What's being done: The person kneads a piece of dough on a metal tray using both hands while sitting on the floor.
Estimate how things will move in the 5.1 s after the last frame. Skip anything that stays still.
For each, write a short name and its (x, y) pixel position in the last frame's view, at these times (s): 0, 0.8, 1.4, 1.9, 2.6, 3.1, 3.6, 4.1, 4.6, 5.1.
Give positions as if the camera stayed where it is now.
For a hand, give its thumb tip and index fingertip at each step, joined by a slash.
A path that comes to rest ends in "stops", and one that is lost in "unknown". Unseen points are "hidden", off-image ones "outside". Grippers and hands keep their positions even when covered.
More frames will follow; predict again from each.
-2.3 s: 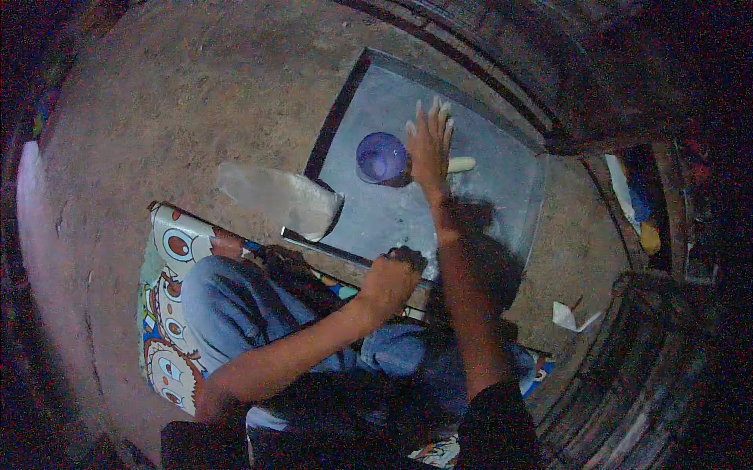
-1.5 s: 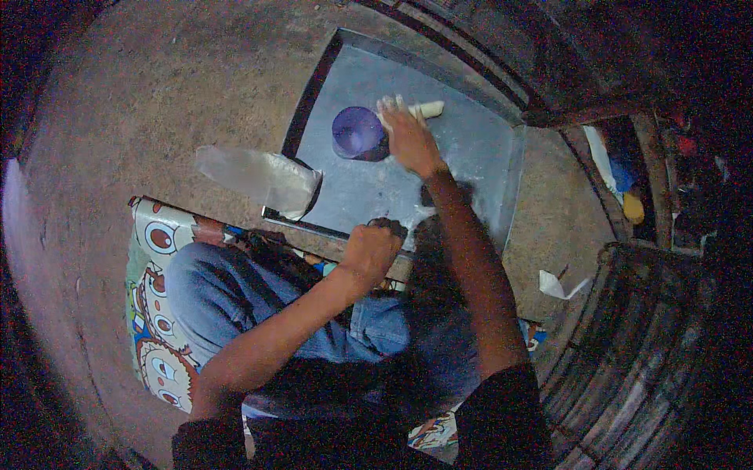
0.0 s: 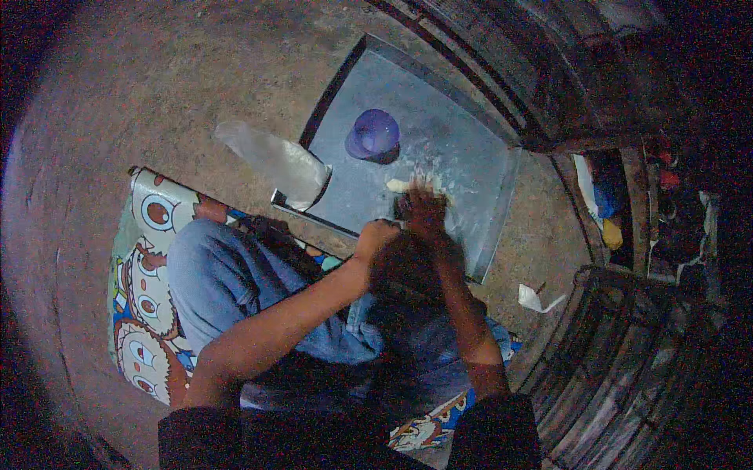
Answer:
piece of pale dough: (414, 189) (430, 199) (445, 167) (418, 207) (407, 204) (395, 157) (398, 175) (404, 162) (433, 200) (448, 203)
purple plastic cup: (373, 134) (373, 134) (373, 134) (380, 136) (383, 95) (381, 75) (373, 69) (362, 65) (376, 97) (382, 108)
left hand: (401, 250)/(394, 248) (424, 260)/(419, 255) (392, 254)/(394, 249) (382, 162)/(378, 116) (377, 113)/(368, 81) (381, 98)/(364, 54) (376, 95)/(352, 69) (372, 87)/(345, 51) (369, 116)/(357, 79) (372, 128)/(366, 88)
right hand: (409, 206)/(417, 183) (422, 210)/(421, 190) (443, 150)/(455, 133) (421, 229)/(422, 205) (398, 211)/(398, 181) (360, 115)/(370, 94) (367, 159)/(374, 130) (366, 146)/(370, 118) (420, 221)/(430, 199) (438, 210)/(453, 195)

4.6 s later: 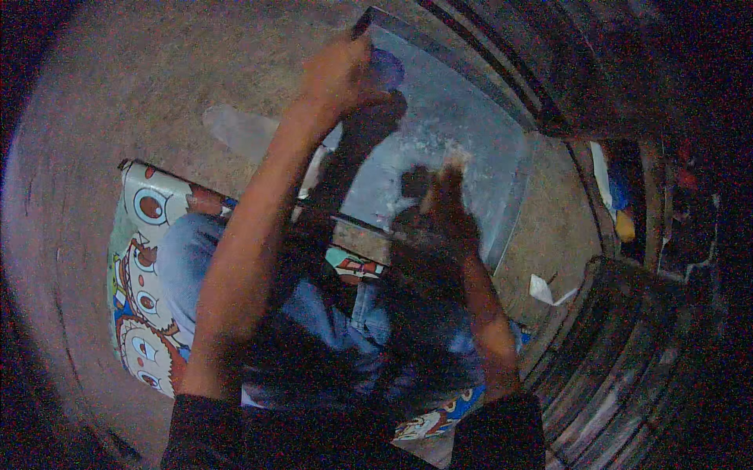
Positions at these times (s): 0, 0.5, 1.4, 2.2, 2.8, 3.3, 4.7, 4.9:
piece of pale dough: (444, 182) (459, 185) (466, 182) (462, 161) (403, 179) (370, 209) (381, 219) (388, 205)
purple plastic cup: (381, 72) (382, 83) (378, 93) stops
left hand: (374, 92)/(359, 52) (377, 106)/(370, 63) (370, 118)/(371, 69) (372, 117)/(372, 75) (370, 109)/(369, 72) (369, 106)/(370, 69) (369, 115)/(368, 69) (368, 114)/(369, 68)
right hand: (429, 204)/(440, 181) (448, 192)/(464, 177) (452, 183)/(472, 163) (453, 159)/(465, 139) (408, 185)/(414, 161) (363, 205)/(362, 197) (377, 216)/(376, 202) (379, 203)/(378, 188)

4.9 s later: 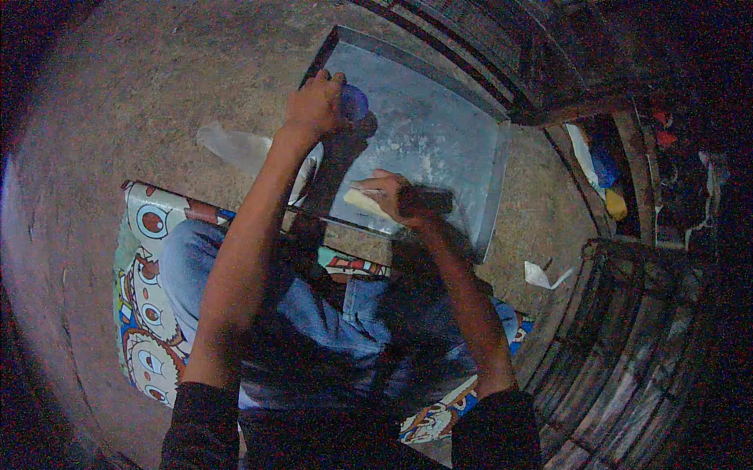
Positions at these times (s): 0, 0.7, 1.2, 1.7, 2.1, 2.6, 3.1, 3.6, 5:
piece of pale dough: (371, 207) (416, 229) (417, 223) (422, 183) (408, 203) (435, 223) (438, 207) (408, 184) (436, 209)
left hand: (342, 124)/(338, 82) (345, 121)/(339, 82) (341, 119)/(341, 80) (330, 115)/(332, 85) (332, 120)/(334, 80) (412, 234)/(425, 227) (430, 224)/(444, 214) (405, 172)/(417, 151) (435, 220)/(453, 213)
right hand: (362, 206)/(360, 192) (424, 233)/(420, 220) (428, 219)/(428, 213) (425, 192)/(427, 181) (422, 221)/(422, 211) (462, 206)/(461, 199) (501, 191)/(495, 196) (509, 185)/(495, 194) (496, 179)/(480, 181)

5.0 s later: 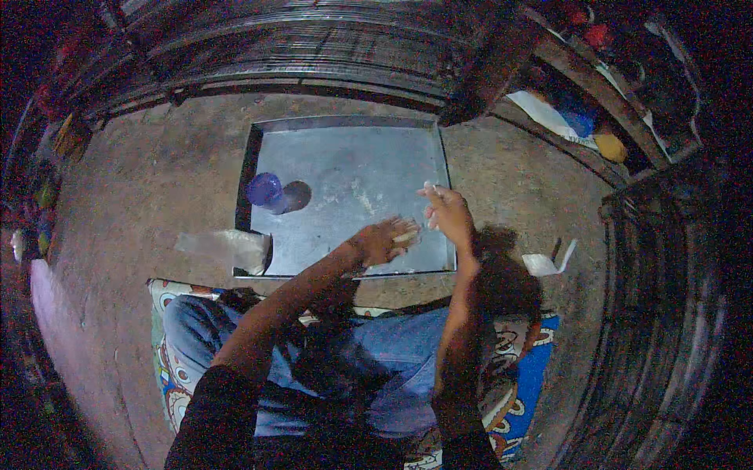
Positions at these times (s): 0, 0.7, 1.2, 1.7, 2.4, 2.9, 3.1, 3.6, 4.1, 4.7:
piece of pale dough: (397, 240) (404, 226) (418, 237) (406, 226) (404, 243) (408, 232) (404, 232) (385, 245) (367, 248) (362, 250)
left hand: (399, 250)/(415, 236) (404, 238)/(420, 220) (432, 237)/(431, 213) (398, 206)/(397, 186) (418, 212)/(416, 199) (436, 247)/(438, 219) (425, 252)/(433, 223) (399, 269)/(408, 234) (366, 274)/(370, 224) (336, 260)/(341, 230)
right hand: (425, 187)/(418, 196) (436, 188)/(427, 195) (434, 188)/(428, 197) (399, 232)/(428, 208) (409, 241)/(417, 225) (470, 222)/(467, 220) (471, 217)/(465, 218) (408, 252)/(417, 245) (380, 270)/(392, 260) (362, 273)/(374, 257)

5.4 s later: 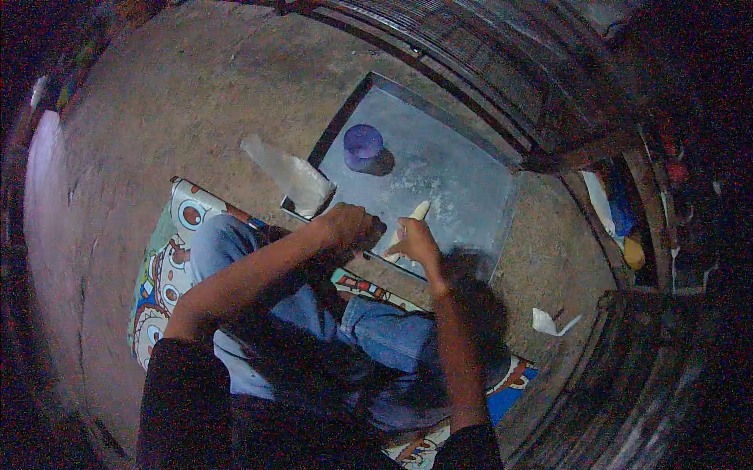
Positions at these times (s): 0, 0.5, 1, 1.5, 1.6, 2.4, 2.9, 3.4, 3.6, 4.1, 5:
piece of pale dough: (407, 230) (407, 231) (408, 228) (416, 230) (418, 230) (416, 218) (418, 216) (418, 216) (418, 216) (417, 215) (423, 223)
left hand: (366, 246)/(374, 232) (371, 242)/(371, 228) (376, 240)/(378, 229) (399, 215)/(403, 199) (406, 216)/(416, 199) (419, 219)/(411, 225) (416, 204)/(426, 219) (394, 242)/(402, 223) (394, 242)/(394, 230) (413, 222)/(413, 212) (428, 212)/(418, 220)
right hand: (397, 253)/(409, 236) (397, 252)/(404, 224) (394, 229)/(412, 219) (404, 235)/(422, 228) (412, 234)/(427, 217) (411, 230)/(417, 220) (399, 236)/(422, 208) (405, 244)/(411, 236) (404, 240)/(411, 230) (413, 235)/(419, 225) (436, 209)/(435, 219)

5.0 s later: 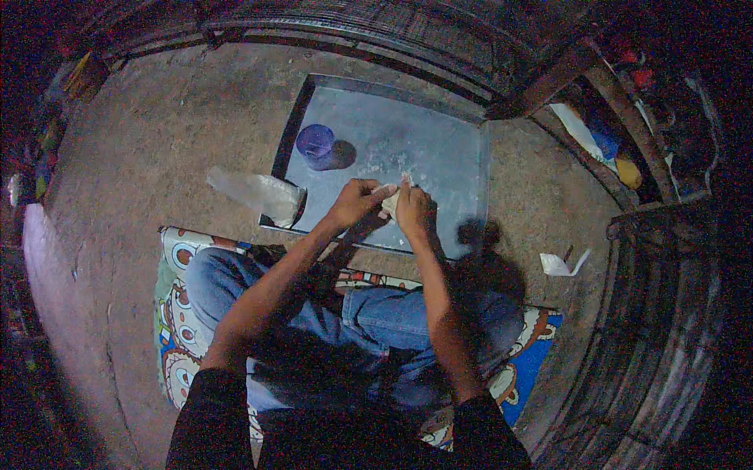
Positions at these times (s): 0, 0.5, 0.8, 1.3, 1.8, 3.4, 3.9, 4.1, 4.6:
piece of pale dough: (392, 202) (378, 197) (382, 195) (361, 213) (399, 195) (376, 212) (379, 191) (387, 193) (392, 200)
left hand: (391, 190)/(386, 201) (378, 185)/(376, 186) (372, 179)/(370, 185) (364, 167)/(359, 186) (382, 175)/(384, 182) (373, 188)/(370, 200) (384, 177)/(369, 168) (387, 193)/(381, 172) (385, 204)/(381, 200)
right hand: (400, 185)/(404, 194) (388, 190)/(392, 189) (375, 207)/(375, 202) (364, 238)/(363, 218) (399, 188)/(400, 193) (390, 188)/(391, 204) (384, 207)/(385, 208) (399, 204)/(396, 205) (393, 213)/(396, 204)

